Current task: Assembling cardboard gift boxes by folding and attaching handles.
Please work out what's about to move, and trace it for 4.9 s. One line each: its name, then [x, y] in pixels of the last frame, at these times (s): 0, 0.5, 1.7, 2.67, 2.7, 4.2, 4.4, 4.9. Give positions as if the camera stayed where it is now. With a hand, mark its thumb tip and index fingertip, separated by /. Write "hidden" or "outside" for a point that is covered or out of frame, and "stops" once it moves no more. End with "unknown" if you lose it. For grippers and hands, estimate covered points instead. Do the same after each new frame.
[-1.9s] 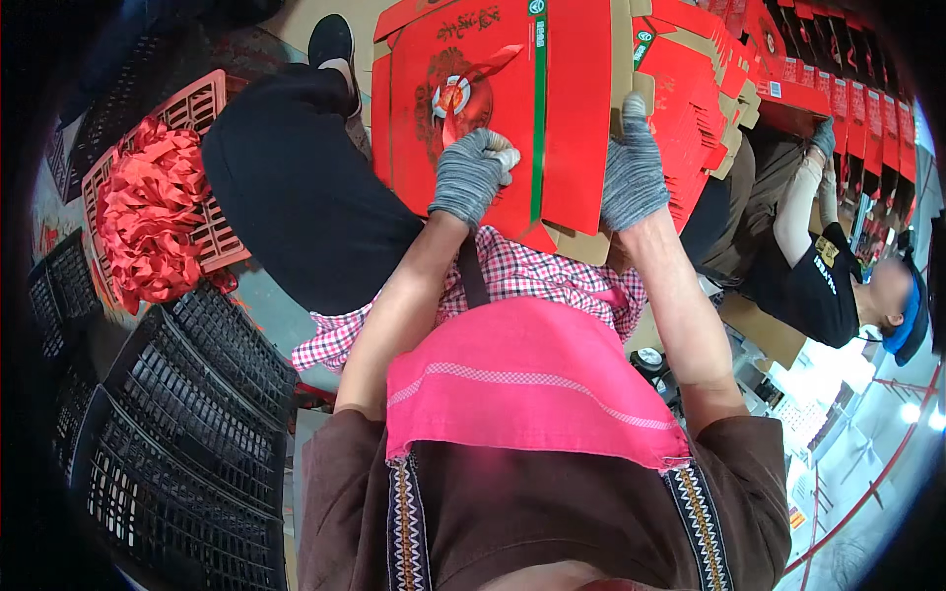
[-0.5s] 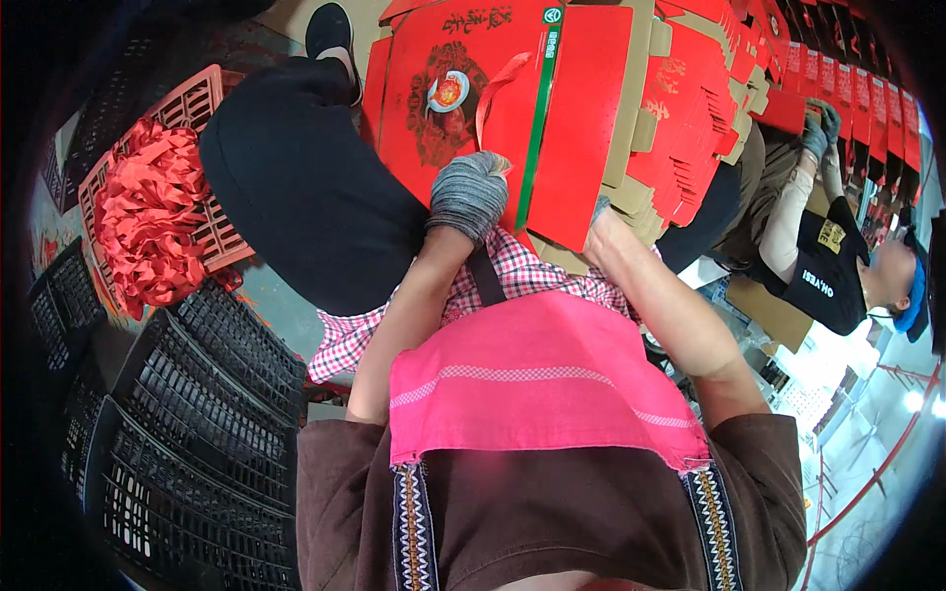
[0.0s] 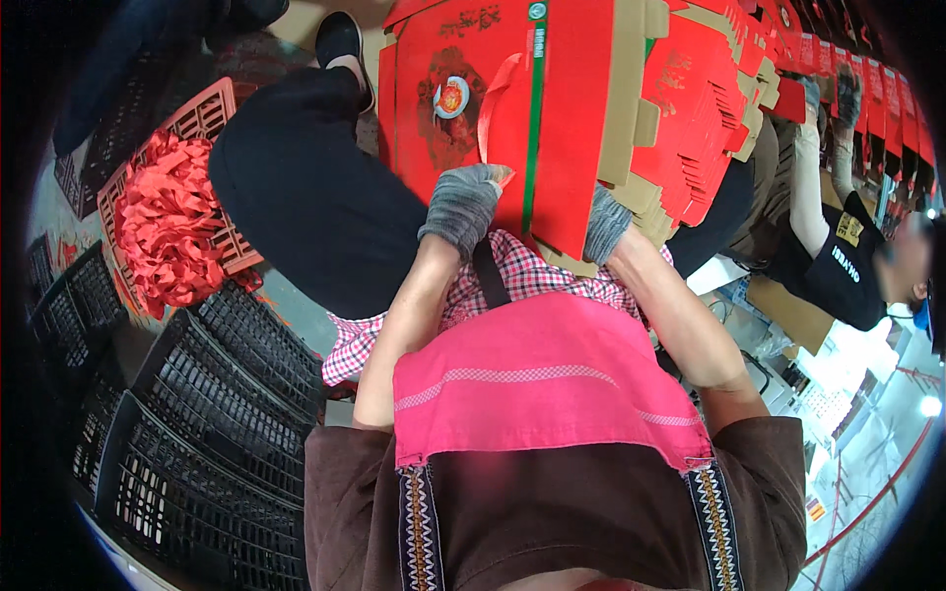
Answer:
red cardboard gift box: [495, 115] [483, 107] [432, 76] [349, 83] [343, 82] outside outside hidden
red ribbon handle: [488, 106] [444, 115] [440, 22] [381, 7] [377, 3] [460, 11] outside hidden
left hand: [498, 179]/[507, 166] [461, 189]/[466, 176] [416, 216]/[421, 233] [346, 241]/[364, 224] [348, 238]/[365, 220] [457, 73]/outside [330, 57]/[292, 13] [173, 270]/[162, 265]
right hand: [548, 168]/[520, 165] [491, 218]/[475, 200] [457, 225]/[446, 201] [463, 253]/[448, 236] [465, 255]/[451, 237] [774, 30]/[748, 22] unknown

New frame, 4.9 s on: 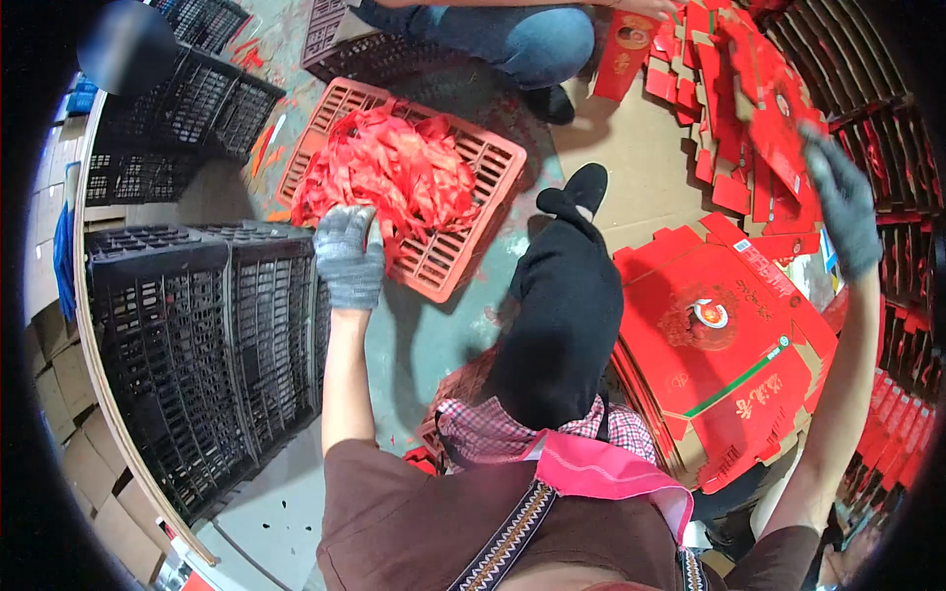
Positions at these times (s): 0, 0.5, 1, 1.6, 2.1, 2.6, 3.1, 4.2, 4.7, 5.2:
red cardboard gift box: [776, 111] [827, 234] [827, 234] [827, 234] hidden hidden hidden hidden hidden hidden
red cardboard gift box: [717, 340] [717, 340] [725, 347] [697, 360] [732, 381] [679, 363] [681, 355] stops
red ribbon handle: hidden hidden [346, 99] [401, 138] [586, 348] [612, 328] [624, 317] [624, 315] [622, 315] [630, 311]
left hand: [372, 225]/[370, 213] [439, 175]/[439, 163] [339, 52]/[367, 40] [411, 94]/[438, 99] [695, 358]/[696, 364] [694, 320]/[691, 328] [695, 347]/[685, 345] [692, 332]/[690, 331] stops
right hand: [811, 156]/[802, 130] [784, 400]/[784, 381] [785, 364]/[808, 366] [782, 376]/[786, 363] [807, 387]/[810, 365] [778, 361]/[758, 341] [773, 369]/[757, 348] [739, 385]/[735, 367] unknown

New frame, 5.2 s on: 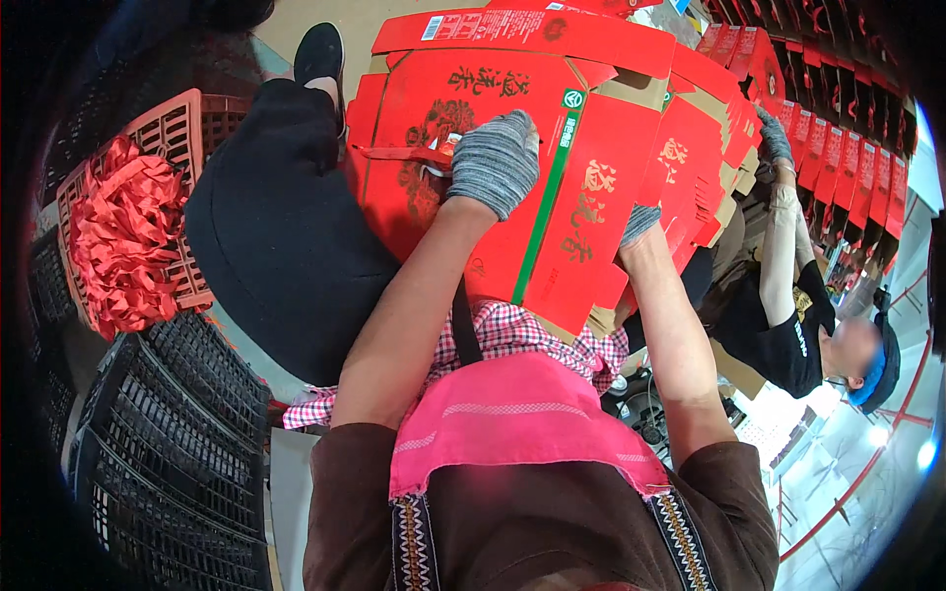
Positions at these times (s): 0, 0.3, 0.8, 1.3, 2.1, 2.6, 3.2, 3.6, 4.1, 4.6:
red ribbon handle: [421, 155] [422, 154] [425, 152] [427, 152] [423, 155] [433, 120] [418, 159] [418, 165] [410, 174] [411, 162]
left hand: [529, 132]/[522, 133] [523, 133]/[517, 132] [527, 133]/[523, 132] [527, 130]/[523, 129] [525, 128]/[513, 127] [540, 133]/[533, 128] [537, 131]/[522, 137] [537, 129]/[533, 133] [515, 138]/[504, 142] [515, 135]/[504, 142]

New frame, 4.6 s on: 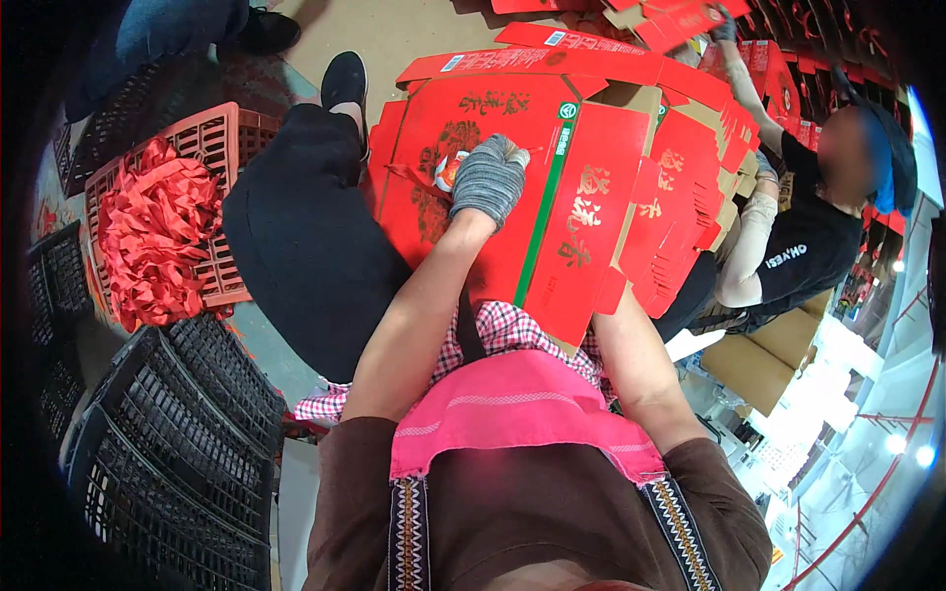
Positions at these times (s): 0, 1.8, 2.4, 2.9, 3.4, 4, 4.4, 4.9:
red ribbon handle: [429, 180] [422, 145] [484, 244] [473, 339] [476, 190] [463, 189] stops
left hand: [523, 154]/[513, 162] [522, 152]/[542, 118] [435, 321]/[414, 314] [349, 499]/[357, 459] [492, 260]/[493, 248] [498, 251]/[494, 246] stops

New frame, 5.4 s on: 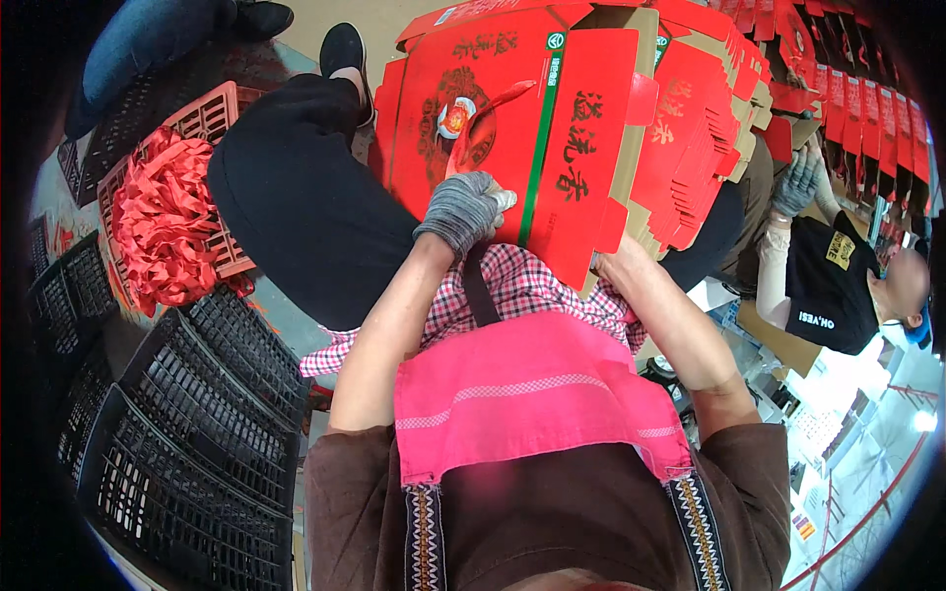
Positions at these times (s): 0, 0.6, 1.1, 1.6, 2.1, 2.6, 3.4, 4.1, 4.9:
red cardboard gift box: [507, 130] [510, 134] [505, 126] [492, 128] [464, 73] outside outside stops
red ribbon handle: [467, 130] [476, 130] [463, 140] [446, 147] [434, 120] hidden hidden hidden hidden
red cardboard gift box: [680, 115] [680, 115] [680, 115] [680, 115] [680, 115] [680, 115] [547, 109] [525, 108] [542, 104]
left hand: [510, 197]/[504, 208] [508, 193]/[499, 194] [480, 228]/[479, 221] [473, 246]/[467, 245] [514, 277]/[502, 261] unknown

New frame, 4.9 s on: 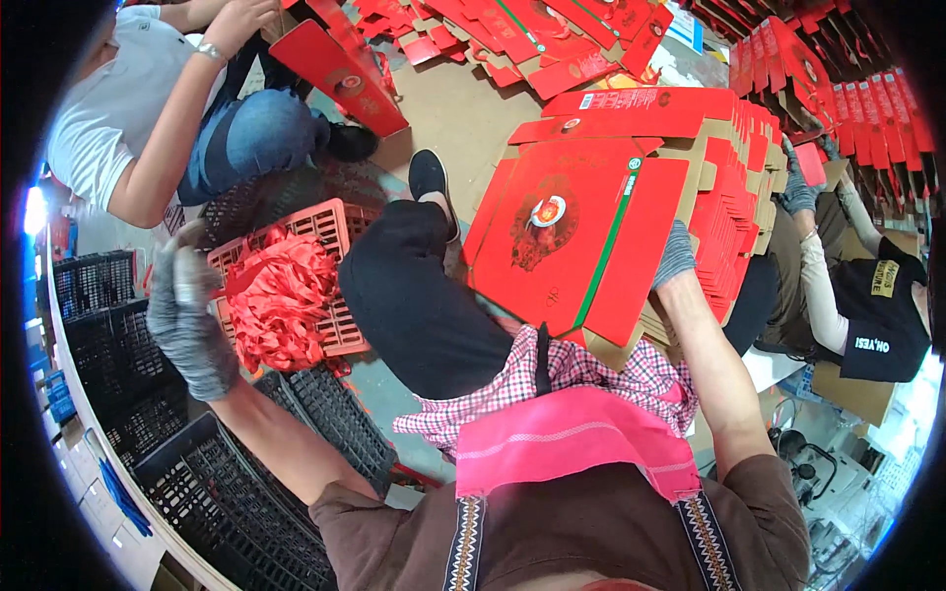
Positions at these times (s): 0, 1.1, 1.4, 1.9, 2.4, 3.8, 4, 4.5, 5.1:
red cardboard gift box: [579, 222] [561, 218] [556, 217] [549, 211] [552, 216] [551, 216] [548, 216] [552, 206] [542, 229]
red ribbon handle: hidden [409, 250] [409, 243] [412, 247] [414, 249] [479, 218] [480, 217] [500, 221] [531, 228]
left hand: [186, 253]/[192, 228] [554, 208]/[555, 202] [557, 200]/[559, 197] [565, 199]/[565, 196] [567, 189]/[562, 189] [575, 196]/[575, 186] [578, 195]/[579, 181] [564, 196]/[562, 189] [488, 263]/[485, 255]
right hand: [645, 204]/[628, 196] [610, 227]/[597, 210] [605, 224]/[593, 204] [620, 213]/[591, 202] [608, 203]/[586, 193] unknown

